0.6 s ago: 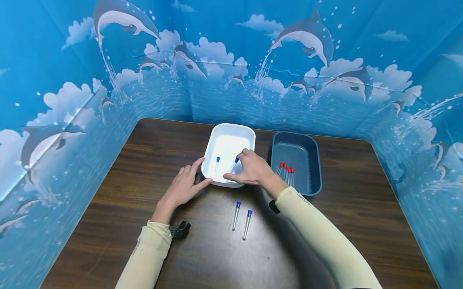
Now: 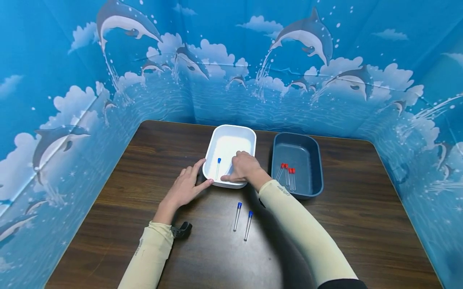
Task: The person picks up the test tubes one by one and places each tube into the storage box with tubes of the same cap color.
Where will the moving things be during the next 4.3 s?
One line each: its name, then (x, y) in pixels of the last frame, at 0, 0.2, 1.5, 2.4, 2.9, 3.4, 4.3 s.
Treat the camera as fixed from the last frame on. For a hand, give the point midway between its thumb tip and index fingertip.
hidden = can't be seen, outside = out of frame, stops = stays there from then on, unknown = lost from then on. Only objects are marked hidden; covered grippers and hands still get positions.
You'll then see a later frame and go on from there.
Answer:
right hand: (223, 171) (223, 172) (224, 171) (232, 166) (249, 190) (249, 221) (245, 223)

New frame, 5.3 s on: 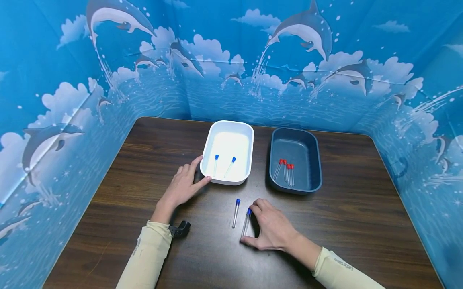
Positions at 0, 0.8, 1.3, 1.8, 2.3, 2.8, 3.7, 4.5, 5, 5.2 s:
blue-capped test tube: (245, 225) (243, 186) (238, 166) (231, 158) (228, 161) stops
right hand: (240, 223) (238, 185) (230, 166) (225, 158) (222, 161) (221, 166) (222, 167) (222, 167) (224, 161) (226, 160)

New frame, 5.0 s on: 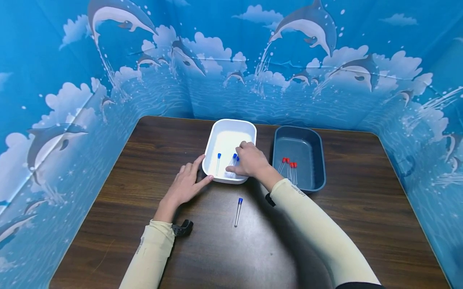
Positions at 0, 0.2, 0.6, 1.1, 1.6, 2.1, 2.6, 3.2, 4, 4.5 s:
blue-capped test tube: (238, 212) (238, 212) (238, 212) (238, 212) (238, 212) (238, 212) (239, 214) (240, 216) (233, 174) (232, 161)
right hand: (226, 160) (228, 158) (235, 165) (230, 200) (231, 213) (231, 213) (233, 217) (234, 217) (226, 175) (225, 161)

